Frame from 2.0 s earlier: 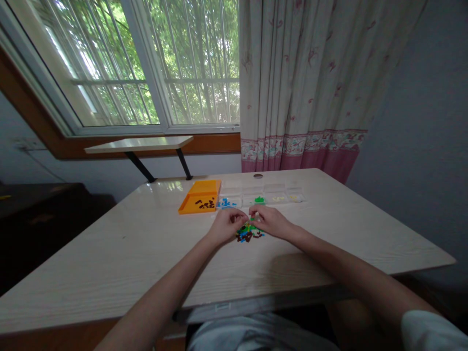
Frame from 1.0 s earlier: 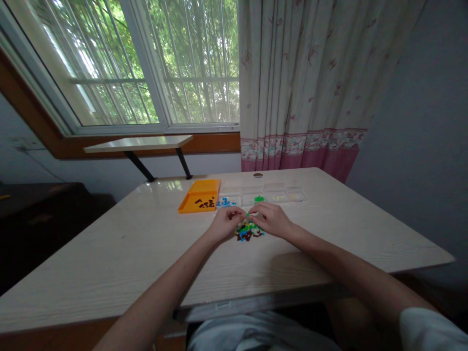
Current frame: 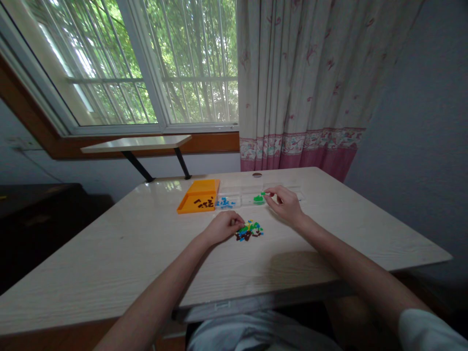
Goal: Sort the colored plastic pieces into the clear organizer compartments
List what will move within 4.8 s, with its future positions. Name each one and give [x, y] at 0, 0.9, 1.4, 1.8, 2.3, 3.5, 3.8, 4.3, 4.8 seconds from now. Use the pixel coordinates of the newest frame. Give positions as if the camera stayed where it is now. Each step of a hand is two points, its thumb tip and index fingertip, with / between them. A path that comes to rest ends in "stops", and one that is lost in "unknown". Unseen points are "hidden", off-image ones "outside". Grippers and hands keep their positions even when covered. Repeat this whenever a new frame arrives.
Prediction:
small dark brown plastic piece: hidden hidden hidden hidden [246, 221] [237, 201] [236, 201] [225, 196] [203, 199]
left hand: [242, 225]/[244, 226] [242, 225]/[245, 225] [243, 225]/[247, 225] [243, 224]/[245, 226] [245, 222]/[246, 222] [236, 206]/[235, 203] [236, 205]/[235, 203] [225, 200]/[225, 198] [204, 200]/[203, 199]
right hand: [267, 197]/[265, 194] [254, 221]/[251, 221] [252, 223]/[250, 224] [251, 223]/[250, 224] [249, 223]/[248, 222] [248, 221]/[243, 217] [249, 221]/[243, 217] [256, 214]/[251, 214] [261, 214]/[259, 217]

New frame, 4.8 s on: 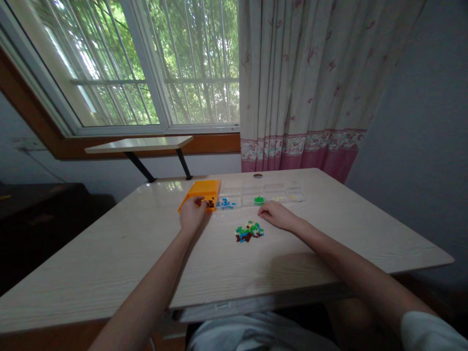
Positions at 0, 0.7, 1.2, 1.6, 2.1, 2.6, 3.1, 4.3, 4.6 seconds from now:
small green plastic piece: hidden hidden [248, 218] [248, 219] [260, 197] [262, 194] hidden hidden hidden
left hand: [206, 201]/[204, 199] [248, 217]/[249, 219] [248, 219]/[247, 222] [248, 219]/[247, 223] [242, 224]/[245, 226] [242, 224]/[244, 225] [245, 225]/[246, 226] [249, 215]/[248, 221] [248, 214]/[246, 220]
right hand: [262, 215]/[260, 218] [250, 219]/[247, 217] [251, 219]/[249, 219] [251, 220]/[249, 219] [265, 200]/[262, 199] [266, 196]/[264, 196] [267, 197]/[265, 197] [251, 218]/[250, 214] [251, 218]/[250, 215]

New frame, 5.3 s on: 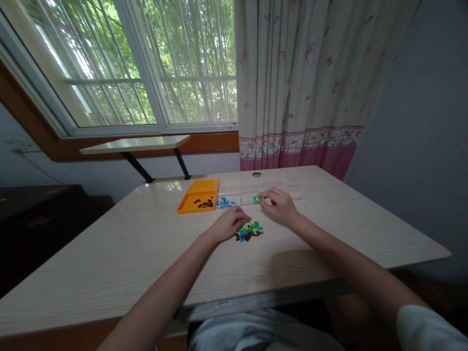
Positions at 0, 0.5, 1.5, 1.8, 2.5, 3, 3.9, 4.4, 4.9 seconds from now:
small cream plastic piece: hidden hidden [244, 217] [247, 214] [247, 215] [247, 214] [264, 194] [275, 192] hidden
right hand: [260, 201]/[258, 198] [262, 201]/[260, 199] [269, 199]/[265, 199] [250, 217]/[247, 216] [249, 217]/[248, 214] [250, 217]/[249, 214] [265, 198]/[262, 194] [276, 193]/[274, 192] [259, 210]/[256, 211]

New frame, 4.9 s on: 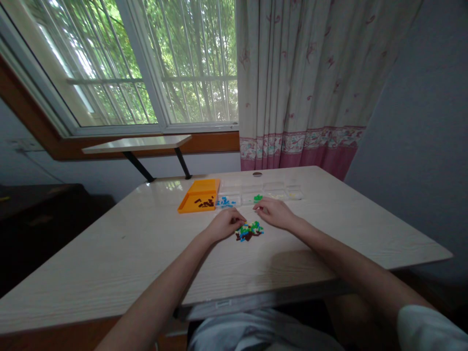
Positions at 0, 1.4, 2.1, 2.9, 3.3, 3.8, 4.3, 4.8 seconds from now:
small yellow plastic piece: hidden [260, 200] [263, 197] [293, 197] hidden hidden hidden hidden
small blue plastic piece: hidden hidden hidden [241, 220] [246, 218] [248, 216] [247, 215] [231, 198]
left hand: [243, 222]/[246, 223] [240, 223]/[246, 224] [240, 220]/[244, 222] [237, 220]/[240, 222] [243, 218]/[244, 220] [244, 218]/[246, 219] [244, 217]/[245, 218] [229, 201]/[229, 200]
right hand: [259, 211]/[255, 211] [262, 203]/[260, 202] [265, 199]/[263, 198] [298, 190]/[297, 190] [256, 215]/[254, 213] [252, 217]/[251, 217] [252, 216]/[250, 215] [261, 220]/[255, 221]

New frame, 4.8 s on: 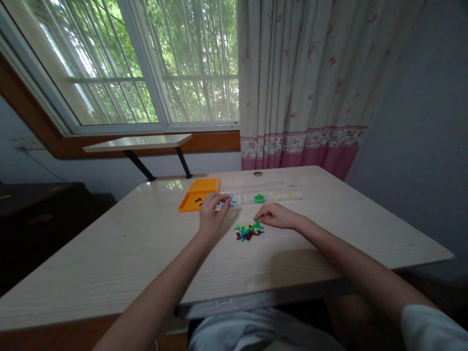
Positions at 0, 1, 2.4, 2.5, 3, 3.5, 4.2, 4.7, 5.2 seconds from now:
small green plastic piece: hidden hidden [249, 214] [248, 211] [250, 212] [258, 201] [264, 194] hidden hidden
left hand: [230, 200]/[229, 199] [230, 205]/[233, 204] [247, 217]/[249, 215] [246, 215]/[248, 213] [246, 215]/[248, 213] [241, 220]/[242, 220] [238, 221]/[236, 223] [239, 215]/[240, 217] [246, 215]/[247, 216]
right hand: [261, 220]/[255, 220] [258, 218]/[256, 217] [251, 216]/[251, 217] [251, 214]/[249, 213] [251, 216]/[251, 213] [260, 206]/[258, 203] [268, 197]/[266, 194] [264, 197]/[262, 194] [250, 216]/[250, 214]

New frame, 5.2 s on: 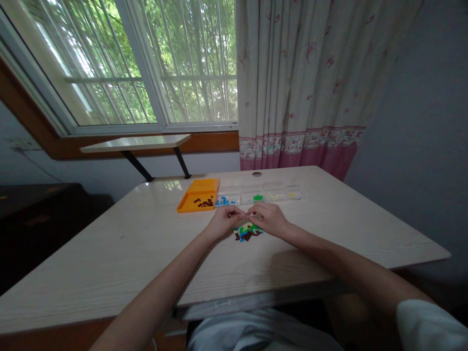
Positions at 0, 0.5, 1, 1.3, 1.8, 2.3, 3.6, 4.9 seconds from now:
small green plastic piece: [247, 215] [246, 215] [246, 215] [247, 215] [260, 201] [261, 198] hidden hidden
small blue plastic piece: hidden hidden hidden hidden hidden hidden [245, 219] [224, 196]
left hand: [245, 216]/[246, 217] [245, 216]/[245, 218] [247, 217]/[247, 218] [247, 217]/[247, 219] [234, 229]/[241, 227] [237, 229]/[241, 231] [244, 219]/[243, 221] [223, 199]/[223, 199]
right hand: [248, 217]/[249, 215] [250, 216]/[249, 216] [250, 216]/[249, 215] [252, 218]/[250, 216] [263, 204]/[261, 204] [265, 202]/[263, 201] [249, 222]/[246, 219] [264, 230]/[263, 229]

